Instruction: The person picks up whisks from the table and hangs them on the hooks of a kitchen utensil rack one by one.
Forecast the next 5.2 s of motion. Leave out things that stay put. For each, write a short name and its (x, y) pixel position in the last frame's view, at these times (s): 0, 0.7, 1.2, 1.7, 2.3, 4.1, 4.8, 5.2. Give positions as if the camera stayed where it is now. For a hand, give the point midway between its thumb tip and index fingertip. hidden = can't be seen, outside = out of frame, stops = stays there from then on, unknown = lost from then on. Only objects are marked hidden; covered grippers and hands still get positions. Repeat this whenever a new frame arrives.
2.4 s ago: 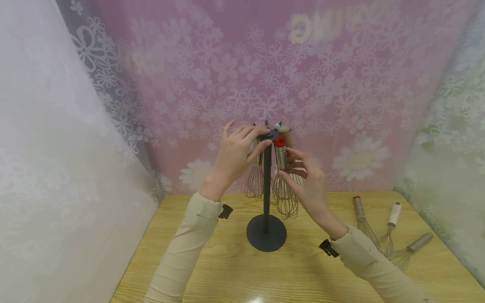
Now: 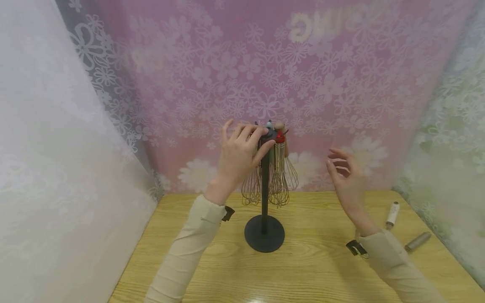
right hand: (333, 156) (353, 158) (358, 168) (359, 176) (362, 187) unknown

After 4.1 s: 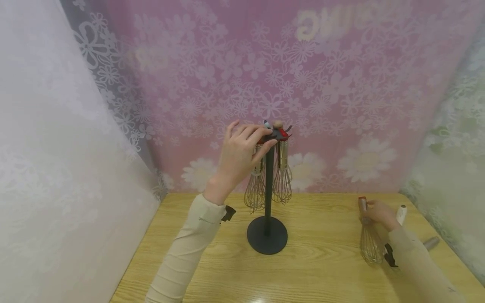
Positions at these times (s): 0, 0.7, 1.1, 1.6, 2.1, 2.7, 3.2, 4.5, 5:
steel whisk with red cap: hidden (364, 223) (364, 220) (362, 215) (359, 212) (354, 208) (351, 203) (334, 195) (328, 193)

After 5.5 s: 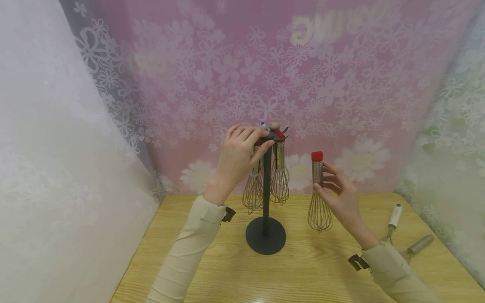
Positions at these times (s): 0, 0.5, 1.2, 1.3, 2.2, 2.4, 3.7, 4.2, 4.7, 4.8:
steel whisk with red cap: (318, 189) (313, 187) (304, 180) (303, 180) (303, 177) (301, 179) (288, 174) stops
right hand: (323, 175) (316, 172) (305, 163) (304, 162) (301, 157) (299, 159) (294, 162) (296, 160) (308, 156) (312, 156)

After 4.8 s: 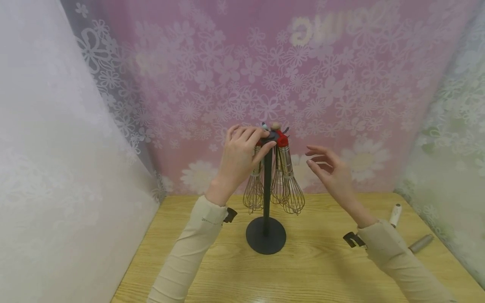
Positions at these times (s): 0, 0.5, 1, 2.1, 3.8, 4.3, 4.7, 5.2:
white-handled whisk: (394, 221) (394, 221) (394, 221) (394, 221) (387, 226) (386, 226) stops
right hand: (312, 156) (336, 154) (361, 158) (393, 171) (401, 210) unknown

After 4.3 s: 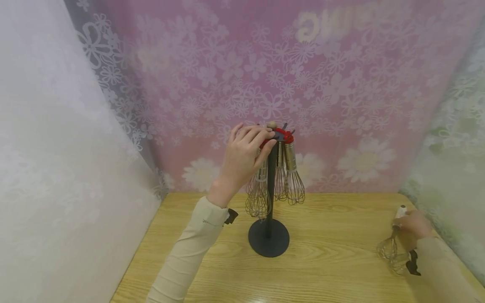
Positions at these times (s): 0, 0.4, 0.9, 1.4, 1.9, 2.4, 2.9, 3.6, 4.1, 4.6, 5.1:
white-handled whisk: (394, 230) (393, 230) (391, 229) (381, 221) (371, 213) (362, 207) (354, 204) (347, 201) (341, 199) (338, 196) (334, 193)

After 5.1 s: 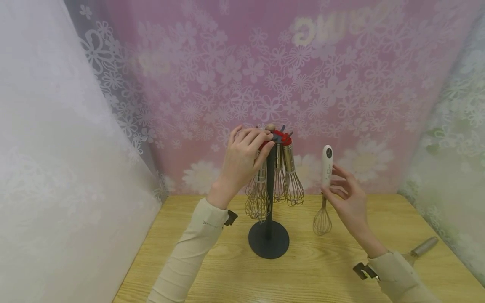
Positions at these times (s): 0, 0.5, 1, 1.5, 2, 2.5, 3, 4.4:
white-handled whisk: (325, 189) (317, 186) (309, 183) (302, 181) (297, 182) (295, 183) (291, 182) (293, 177)
right hand: (332, 177) (324, 174) (314, 171) (307, 170) (301, 168) (299, 169) (296, 170) (311, 168)

